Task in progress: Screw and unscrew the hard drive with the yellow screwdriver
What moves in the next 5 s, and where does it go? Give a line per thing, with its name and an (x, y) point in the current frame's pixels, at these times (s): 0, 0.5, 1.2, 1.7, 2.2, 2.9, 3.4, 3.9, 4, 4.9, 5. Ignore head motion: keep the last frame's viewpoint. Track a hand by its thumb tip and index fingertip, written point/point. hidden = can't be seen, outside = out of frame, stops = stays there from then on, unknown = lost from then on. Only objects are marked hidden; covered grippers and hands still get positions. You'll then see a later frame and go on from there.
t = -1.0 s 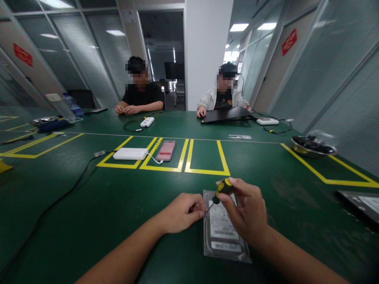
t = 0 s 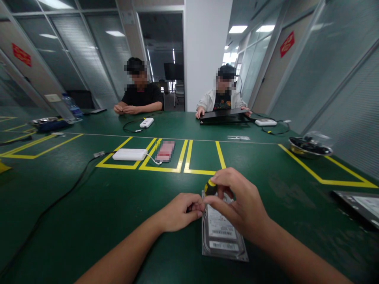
right hand: (209, 197)/(212, 185) (212, 193)/(209, 187) (209, 186)/(213, 182) (206, 189)/(210, 188) (207, 189)/(206, 185) (207, 190)/(206, 184) (213, 187)/(205, 182) (209, 187)/(205, 179) (210, 186)/(205, 180) stops

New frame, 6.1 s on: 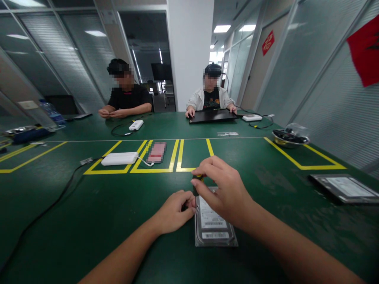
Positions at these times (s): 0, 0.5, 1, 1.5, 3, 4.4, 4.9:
yellow and black screwdriver: (197, 185) (196, 187) (194, 187) (195, 186) (200, 183) (247, 176) (243, 183)
right hand: (196, 182)/(193, 176) (194, 184)/(191, 177) (198, 184)/(189, 177) (194, 185)/(189, 176) (196, 181)/(194, 164) (246, 175)/(249, 172) (242, 185)/(247, 185)

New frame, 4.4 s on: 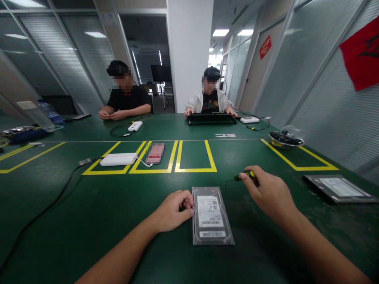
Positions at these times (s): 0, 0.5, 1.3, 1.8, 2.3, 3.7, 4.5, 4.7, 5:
yellow and black screwdriver: (242, 176) (239, 183) (232, 188) (235, 191) stops
right hand: (242, 175)/(245, 172) (239, 185)/(243, 185) (238, 194)/(243, 195) (258, 187)/(258, 182) (317, 195)/(304, 184) (320, 193)/(310, 193) unknown

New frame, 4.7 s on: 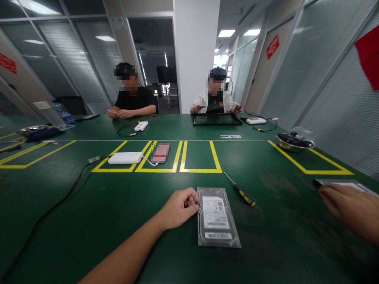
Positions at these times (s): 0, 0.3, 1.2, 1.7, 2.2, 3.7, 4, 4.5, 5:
silver hard drive with white label: (217, 216) (217, 216) (217, 216) (217, 216) (217, 216) (215, 214) (214, 208) (213, 205) (214, 205)
left hand: (197, 208)/(199, 204) (197, 208)/(199, 203) (196, 196)/(196, 199) (209, 215)/(212, 209) (207, 216)/(212, 214) (193, 201)/(193, 202) (196, 201)/(196, 202) (198, 205)/(197, 205) (201, 224)/(201, 223)
right hand: (312, 194)/(313, 193) (273, 190)/(270, 189) (216, 207)/(213, 214) (215, 207)/(212, 215) (213, 210)/(212, 222) (213, 249)/(211, 229) (214, 242)/(209, 221) (213, 233)/(206, 213) (216, 236)/(208, 215)

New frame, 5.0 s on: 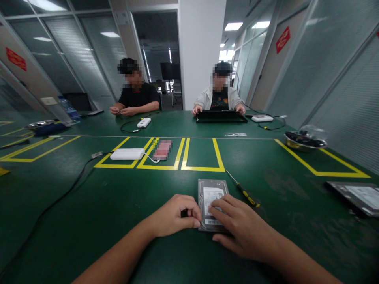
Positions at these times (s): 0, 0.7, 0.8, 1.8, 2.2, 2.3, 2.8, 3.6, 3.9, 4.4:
yellow and black screwdriver: (245, 192) (245, 192) (245, 192) (245, 192) (240, 187) (240, 187) (240, 187) (255, 178) (256, 178) (247, 177)
left hand: (201, 225)/(201, 224) (203, 233)/(203, 231) (203, 233)/(204, 231) (200, 233)/(203, 232) stops
right hand: (217, 238)/(208, 216) (218, 237)/(208, 215) (218, 237)/(208, 215) (216, 236)/(208, 213) (244, 196)/(244, 192) (245, 197)/(246, 194) (251, 198)/(246, 191) (257, 176)/(259, 167) (261, 174)/(264, 165) (254, 171)/(249, 161)

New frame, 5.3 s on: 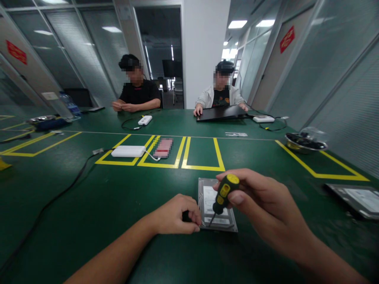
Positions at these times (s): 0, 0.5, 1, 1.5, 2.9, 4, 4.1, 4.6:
yellow and black screwdriver: (222, 199) (211, 200) (203, 203) (203, 203) (207, 206) (204, 201) stops
right hand: (227, 192)/(217, 187) (214, 198)/(210, 194) (205, 204)/(202, 199) (205, 202)/(202, 198) (204, 214)/(207, 194) (205, 208)/(199, 200) (207, 209)/(201, 200) (204, 211)/(204, 203)

